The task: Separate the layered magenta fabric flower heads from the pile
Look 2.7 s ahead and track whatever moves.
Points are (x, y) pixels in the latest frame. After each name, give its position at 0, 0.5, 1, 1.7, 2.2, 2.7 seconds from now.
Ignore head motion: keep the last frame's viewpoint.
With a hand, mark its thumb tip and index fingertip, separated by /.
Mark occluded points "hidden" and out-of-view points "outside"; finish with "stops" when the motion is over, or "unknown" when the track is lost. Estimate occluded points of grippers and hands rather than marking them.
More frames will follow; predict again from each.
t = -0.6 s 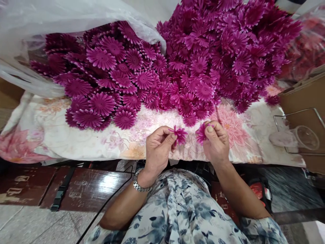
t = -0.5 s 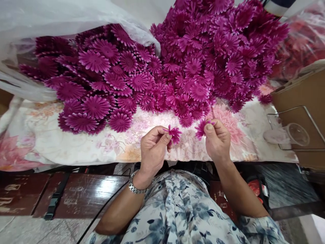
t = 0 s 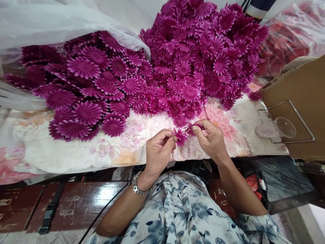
magenta fabric flower head: (180, 138) (184, 138) (185, 139) (184, 137) (160, 128) hidden
left hand: (177, 136)/(177, 139) (178, 138)/(181, 139) (180, 140)/(184, 134) (180, 143)/(184, 140) (159, 128)/(159, 132) (143, 96)/(147, 92)
right hand: (194, 127)/(192, 128) (185, 141)/(183, 134) (186, 141)/(185, 141) (180, 141)/(188, 144) (194, 118)/(195, 124) (192, 103)/(192, 100)

